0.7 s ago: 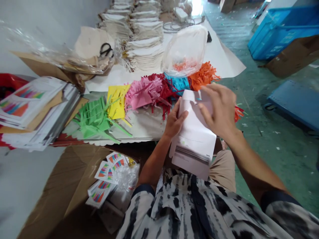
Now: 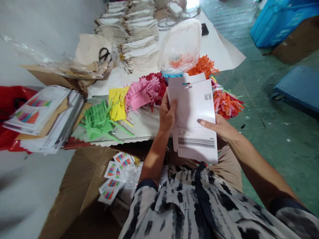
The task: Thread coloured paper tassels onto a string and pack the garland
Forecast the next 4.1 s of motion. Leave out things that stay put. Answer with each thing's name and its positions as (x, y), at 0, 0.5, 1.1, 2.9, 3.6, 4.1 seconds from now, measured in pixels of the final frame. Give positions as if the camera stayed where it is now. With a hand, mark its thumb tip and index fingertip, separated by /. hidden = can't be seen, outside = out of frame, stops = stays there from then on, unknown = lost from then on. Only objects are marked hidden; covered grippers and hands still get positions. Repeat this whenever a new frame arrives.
white cardboard packaging envelope: (194, 118) (191, 117) (207, 91) (187, 122) (191, 117) (187, 110)
left hand: (178, 98)/(172, 87) (169, 99)/(167, 89) (195, 115)/(181, 103) (173, 111)/(180, 109) (173, 108)/(185, 108) (176, 107)/(176, 108)
right hand: (199, 121)/(195, 115) (209, 133)/(197, 124) (211, 111)/(206, 104) (192, 141)/(187, 128) (192, 153)/(188, 143) (236, 129)/(218, 119)

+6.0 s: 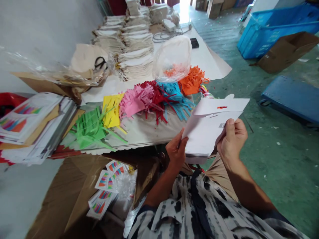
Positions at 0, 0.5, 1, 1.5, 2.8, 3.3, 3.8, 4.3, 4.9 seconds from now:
white cardboard packaging envelope: (210, 127) (210, 123) (207, 135) (207, 134) (198, 135) (199, 133) (199, 136) (198, 136) (196, 136)
left hand: (186, 138)/(183, 130) (190, 142)/(185, 131) (185, 132)/(185, 125) (183, 126)/(184, 127) (176, 128)/(177, 123) (179, 131)/(173, 132) (179, 129)/(174, 128) (176, 126)/(175, 129) (179, 126)/(171, 122)
right hand: (229, 119)/(227, 123) (228, 113)/(227, 118) (226, 127)/(224, 128) (224, 126)/(223, 127) (213, 126)/(216, 119) (222, 129)/(222, 130) (216, 125)/(217, 125) (215, 122)/(215, 123) (214, 123)/(215, 118)

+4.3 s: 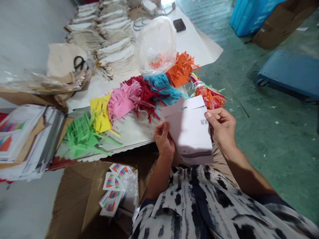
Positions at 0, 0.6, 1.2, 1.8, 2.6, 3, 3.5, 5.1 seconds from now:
white cardboard packaging envelope: (191, 130) (189, 131) (189, 140) (193, 150) (196, 156) (191, 156) (184, 140) (178, 136)
left hand: (167, 123)/(167, 126) (169, 123)/(162, 119) (170, 121)/(166, 122) (174, 122)/(170, 120) (190, 131)/(172, 134) (180, 125)/(170, 126) (187, 117)/(178, 116) unknown
right hand: (206, 114)/(207, 114) (205, 115)/(207, 109) (203, 119)/(205, 114) (206, 121)/(205, 117) (198, 130)/(199, 127) (203, 128)/(202, 130) (190, 113)/(192, 110) (180, 116)/(176, 105)

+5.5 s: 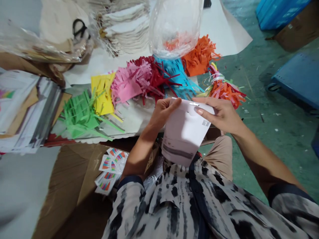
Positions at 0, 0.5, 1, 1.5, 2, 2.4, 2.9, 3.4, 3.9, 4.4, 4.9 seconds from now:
white cardboard packaging envelope: (185, 131) (185, 131) (188, 132) (189, 135) (192, 139) (192, 138) (193, 143) (198, 149) (204, 152) stops
left hand: (182, 98)/(180, 108) (187, 102)/(185, 107) (181, 99)/(185, 107) (185, 104)/(179, 111) (187, 112)/(186, 110) (180, 109)/(181, 106) (179, 113)/(178, 102) (188, 121)/(187, 115) (199, 124)/(197, 119) (201, 123)/(198, 124) (207, 142)/(202, 129)
right hand: (196, 112)/(191, 100) (196, 116)/(191, 104) (199, 114)/(198, 112) (202, 113)/(204, 119) (206, 112)/(205, 112) (209, 117)/(205, 113) (211, 122)/(210, 105) (211, 128)/(206, 122) (205, 132)/(205, 129) (206, 134)/(214, 134) (206, 133)/(207, 131)

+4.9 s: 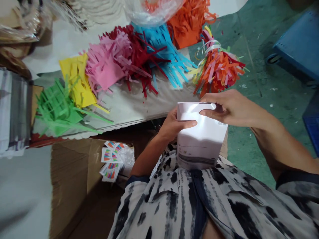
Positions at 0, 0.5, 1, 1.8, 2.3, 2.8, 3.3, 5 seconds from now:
white cardboard packaging envelope: (199, 135) (200, 136) (189, 112) (173, 104) (170, 107) (170, 107) (170, 103) hidden
left hand: (200, 124)/(195, 111) (201, 125)/(196, 110) (191, 96)/(184, 82) (189, 94)/(186, 80) (187, 93)/(184, 80) (185, 91)/(180, 80) (170, 64)/(171, 74) outside
right hand: (199, 114)/(201, 113) (202, 119)/(207, 114) (192, 87)/(198, 84) (188, 81)/(192, 80) (186, 85)/(194, 85) (189, 88)/(195, 91) (195, 82)/(194, 82) unknown

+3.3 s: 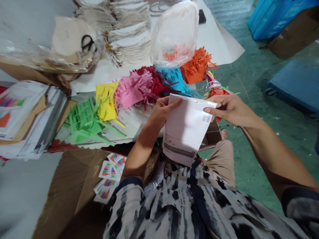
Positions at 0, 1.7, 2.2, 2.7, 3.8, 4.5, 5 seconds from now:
white cardboard packaging envelope: (187, 129) hidden hidden (190, 127) (170, 131) stops
tan sticker sheet: (34, 114) (30, 121) outside (86, 92) (136, 107) (113, 113) (125, 91)
left hand: (184, 98)/(183, 103) (38, 113)/(35, 110) outside (86, 121)/(94, 119) (144, 121)/(147, 121) (136, 116)/(139, 110) (117, 99)/(136, 92)

